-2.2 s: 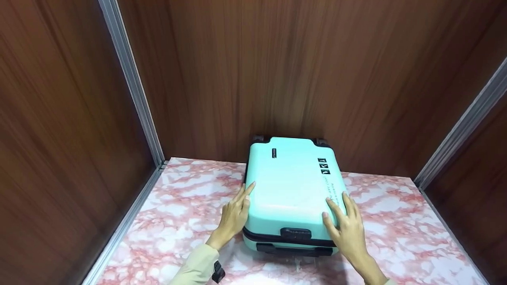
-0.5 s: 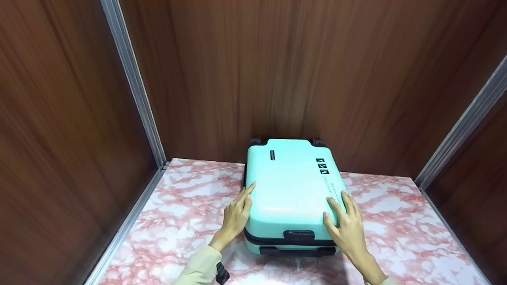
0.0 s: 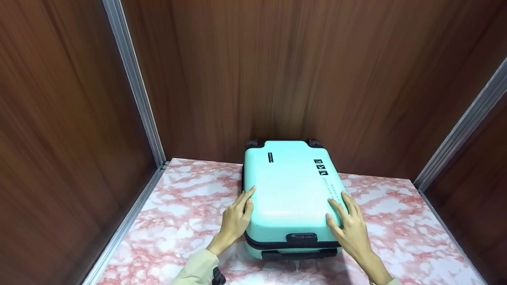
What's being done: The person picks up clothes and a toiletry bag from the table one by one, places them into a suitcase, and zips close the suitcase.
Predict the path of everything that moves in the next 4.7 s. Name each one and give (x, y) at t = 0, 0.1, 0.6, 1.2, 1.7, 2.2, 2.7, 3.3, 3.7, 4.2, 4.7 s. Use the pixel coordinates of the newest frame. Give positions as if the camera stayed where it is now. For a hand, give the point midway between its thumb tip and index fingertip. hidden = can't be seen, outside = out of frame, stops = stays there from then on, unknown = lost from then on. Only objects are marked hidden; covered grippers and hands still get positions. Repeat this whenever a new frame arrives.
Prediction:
right hand: (332, 205) (332, 205) (329, 210) (331, 209) (332, 212) (335, 213) (339, 213) (342, 214) (342, 213) (346, 211) (348, 214)

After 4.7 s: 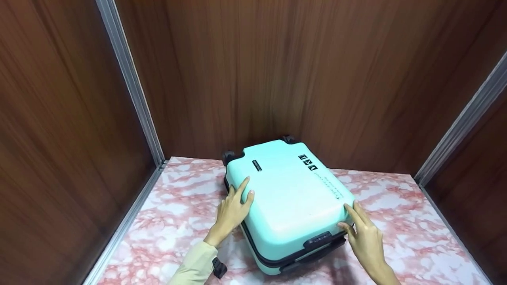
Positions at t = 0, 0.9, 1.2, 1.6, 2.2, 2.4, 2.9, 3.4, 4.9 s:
left hand: (255, 181) (252, 181) (251, 180) (253, 183) (246, 177) (248, 179) (240, 175) (240, 177) (233, 181)
right hand: (344, 212) (350, 210) (346, 211) (350, 204) (345, 208) (347, 203) (344, 208) (345, 205) (345, 203)

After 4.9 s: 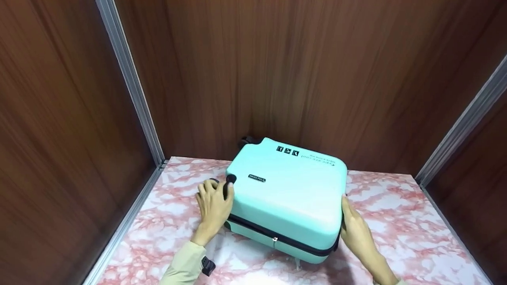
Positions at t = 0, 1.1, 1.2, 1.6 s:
right hand: (345, 204) (348, 209) (349, 207) (346, 220)

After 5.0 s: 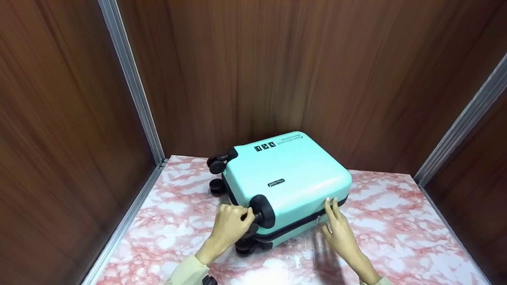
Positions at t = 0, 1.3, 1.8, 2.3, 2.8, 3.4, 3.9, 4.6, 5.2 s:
left hand: (249, 214) (253, 218) (252, 218) (265, 224) (267, 223) (275, 225) (280, 225) (288, 228) (300, 231)
right hand: (329, 209) (320, 209) (320, 209) (326, 209) (319, 212) (321, 208) (321, 206) (324, 205) (331, 201)

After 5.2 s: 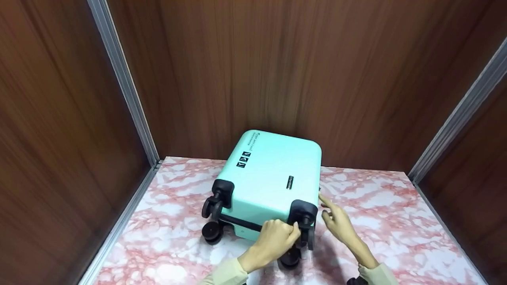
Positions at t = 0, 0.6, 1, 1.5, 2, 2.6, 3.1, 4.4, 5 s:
left hand: (295, 231) (287, 210) stops
right hand: (326, 200) (328, 195) (326, 191) stops

